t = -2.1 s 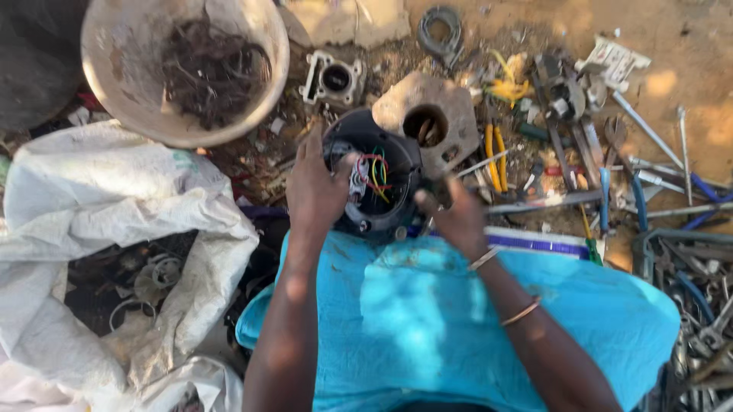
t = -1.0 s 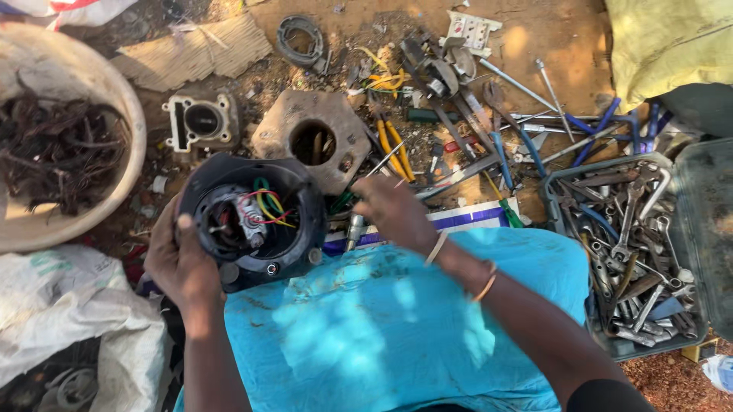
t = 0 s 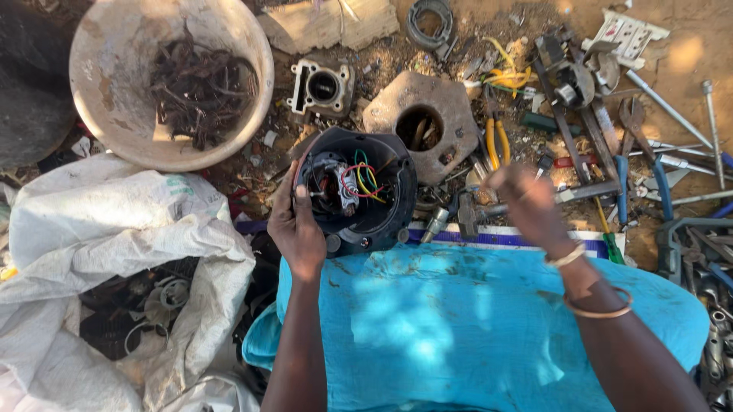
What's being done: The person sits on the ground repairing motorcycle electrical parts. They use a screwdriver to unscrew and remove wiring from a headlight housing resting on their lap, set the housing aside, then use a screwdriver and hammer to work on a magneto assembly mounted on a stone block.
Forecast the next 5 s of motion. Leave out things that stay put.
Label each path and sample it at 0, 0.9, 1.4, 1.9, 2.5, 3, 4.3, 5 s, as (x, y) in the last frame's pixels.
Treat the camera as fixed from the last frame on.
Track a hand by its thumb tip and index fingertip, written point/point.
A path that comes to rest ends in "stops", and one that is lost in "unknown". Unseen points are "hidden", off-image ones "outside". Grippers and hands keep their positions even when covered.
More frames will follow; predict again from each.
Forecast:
black round plastic housing with motor and coloured wires: (355, 191) (334, 184) (335, 185) (337, 177) (340, 176) (350, 180) (354, 171) (357, 173)
long screwdriver with green handle: (433, 170) (410, 239) (403, 201) (407, 189) (408, 183) (419, 201) (431, 179) (438, 187)
left hand: (301, 185)/(294, 164) (278, 164)/(277, 147) (284, 156)/(285, 138) (288, 144)/(289, 125) (294, 137)/(298, 122) (307, 145)/(309, 126) (310, 142)/(307, 124) (314, 143)/(310, 123)
right hand: (496, 172)/(495, 163) (485, 230)/(490, 207) (474, 203)/(472, 182) (473, 201)/(470, 181) (456, 172)/(453, 158) (467, 202)/(474, 203) (494, 195)/(484, 167) (474, 176)/(491, 175)

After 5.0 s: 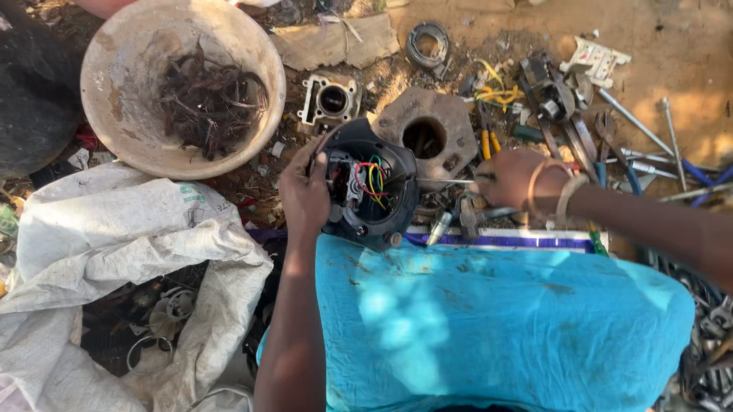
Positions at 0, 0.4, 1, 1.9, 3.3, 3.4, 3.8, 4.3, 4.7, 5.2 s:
black round plastic housing with motor and coloured wires: (364, 183) (364, 185) (362, 184) (348, 186) (367, 185) stops
long screwdriver with green handle: (470, 181) (469, 181) (468, 180) (455, 187) (467, 178) (461, 188) (467, 180) (475, 176) (469, 181) (475, 176)
left hand: (324, 154)/(319, 135) (323, 156)/(322, 138) (320, 156)/(317, 138) (382, 169)/(385, 173) (344, 146)/(326, 123) (342, 147)/(327, 125) (341, 148)/(330, 126) (338, 146)/(331, 126) (329, 142)/(330, 124) (329, 142)/(330, 123)
right hand: (473, 185)/(488, 185) (475, 194)/(482, 185) (487, 180)/(497, 176) (474, 197)/(479, 183) (488, 186)/(497, 175) (487, 201)/(484, 187) (492, 186)/(494, 173) (499, 180)/(512, 172) (495, 185)/(498, 171) (499, 181)/(516, 169)

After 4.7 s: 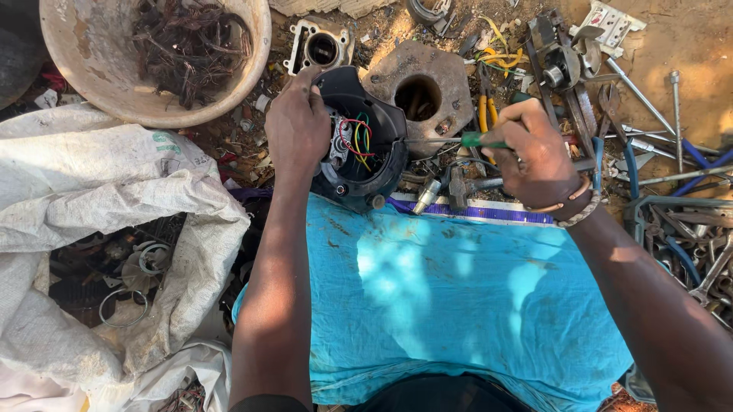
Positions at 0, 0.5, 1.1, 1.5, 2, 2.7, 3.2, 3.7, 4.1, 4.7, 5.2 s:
black round plastic housing with motor and coloured wires: (356, 140) (355, 139) (355, 139) (354, 139) (353, 140) (356, 144) (356, 145) (360, 148) (358, 144) (356, 145) (357, 156)
long screwdriver with green handle: (459, 140) (467, 137) (466, 140) (459, 143) (461, 132) (471, 142) (424, 160) (437, 177) (498, 189) (401, 174) (391, 193)
left hand: (313, 89)/(316, 69) (313, 88)/(315, 68) (313, 89)/(313, 67) (312, 90)/(311, 65) (308, 89)/(310, 69) (311, 94)/(315, 74) (314, 107)/(315, 80) (313, 129)/(314, 88) (300, 126)/(302, 87) (310, 129)/(307, 100) (307, 148)/(312, 107)
right hand: (486, 144)/(491, 130) (492, 143)/(510, 132) (489, 143)/(501, 134) (479, 150)/(487, 135) (471, 135)/(496, 101) (446, 141)/(471, 119) (424, 160)/(401, 142) (443, 173)/(424, 163) (478, 187)/(480, 184) (377, 183)/(385, 161) (385, 214)/(387, 185)

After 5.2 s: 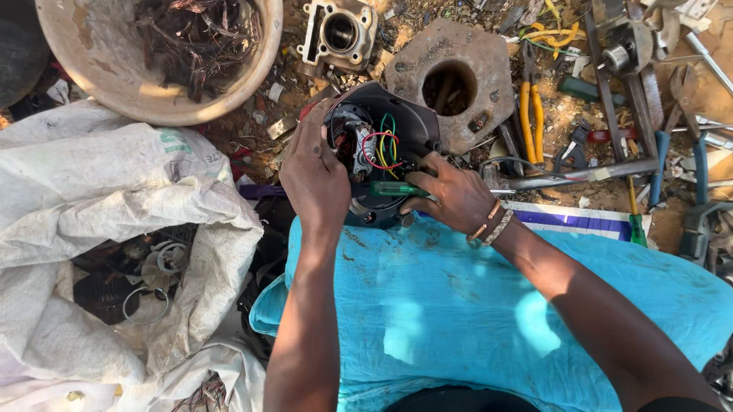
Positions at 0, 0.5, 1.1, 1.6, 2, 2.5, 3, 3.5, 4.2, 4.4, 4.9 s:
long screwdriver with green handle: (412, 190) (384, 152) (418, 149) (387, 131) (413, 139) (401, 132) (404, 133) (401, 133) (403, 137) (401, 133) (404, 121)
left hand: (319, 146)/(324, 100) (325, 123)/(319, 100) (286, 115)/(317, 99) (307, 101)/(324, 98) (309, 100)/(325, 101) (307, 101)/(324, 101) (306, 102)/(325, 99) (306, 101)/(323, 101) (307, 100)/(324, 99) (306, 100)/(324, 100) (311, 98)/(337, 85)
right hand: (404, 213)/(408, 181) (368, 174)/(366, 132) (437, 182)/(452, 165) (384, 142)/(409, 119) (423, 157)/(457, 142) (412, 145)/(430, 132) (415, 147)/(427, 136) (414, 146)/(422, 134) (414, 150)/(424, 137) (412, 149)/(423, 135) (423, 125)/(424, 123)

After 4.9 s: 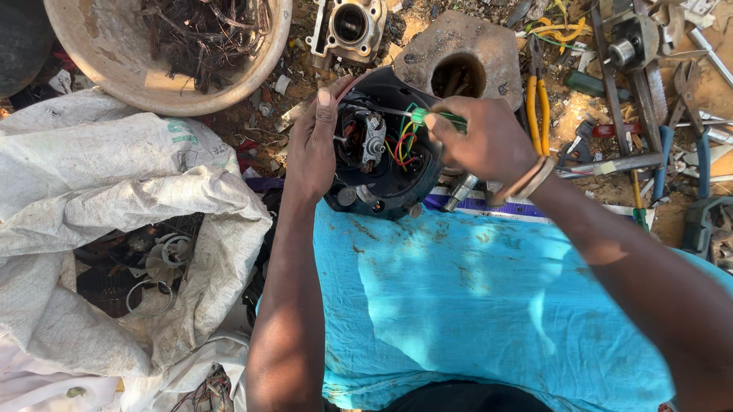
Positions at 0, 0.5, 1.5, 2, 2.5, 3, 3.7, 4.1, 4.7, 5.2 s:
black round plastic housing with motor and coloured wires: (380, 143) (378, 138) (376, 140) (369, 138) stops
long screwdriver with green handle: (413, 114) (392, 123) (402, 109) (391, 104) (390, 104) (386, 106) (385, 104) (386, 106) (392, 99) (388, 106)
left hand: (324, 89)/(347, 77) (338, 96)/(351, 84) (325, 88)/(342, 79) (316, 84)/(334, 75) (312, 84)/(329, 75) (309, 83)/(324, 77) (309, 84)/(325, 78) (309, 84)/(325, 78) (308, 84)/(325, 84) (309, 84)/(327, 75)
right hand: (432, 119)/(433, 117) (416, 152)/(413, 130) (401, 124)/(405, 96) (397, 117)/(417, 96) (394, 122)/(405, 89) (390, 111)/(402, 115) (393, 112)/(408, 91) (398, 113)/(406, 107) (397, 114)/(410, 75) (394, 110)/(407, 105)

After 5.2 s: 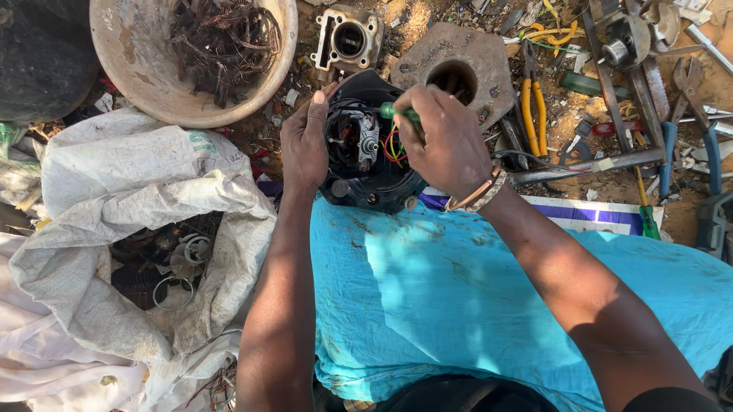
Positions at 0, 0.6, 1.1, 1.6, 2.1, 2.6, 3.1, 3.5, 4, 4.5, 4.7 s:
long screwdriver with green handle: (386, 110) (387, 110) (435, 110) (431, 151) (425, 154) (431, 149) (423, 144) (422, 146) (422, 151) (422, 159) hidden
left hand: (318, 93)/(336, 85) (315, 94)/(331, 87) (318, 94)/(333, 88) (324, 97)/(331, 93) (329, 106)/(327, 88) (327, 105)/(329, 89) (329, 109)/(328, 90) (330, 108)/(330, 89) (332, 108)/(332, 90) (334, 117)/(335, 94) (328, 113)/(333, 88)
right hand: (392, 112)/(404, 108) (401, 127)/(402, 98) (450, 121)/(450, 104) (444, 166)/(451, 149) (431, 170)/(441, 153) (443, 173)/(453, 152) (433, 159)/(440, 142) (432, 161)/(437, 147) (435, 165)/(446, 156) (430, 169)/(434, 158) (429, 159)/(424, 140)

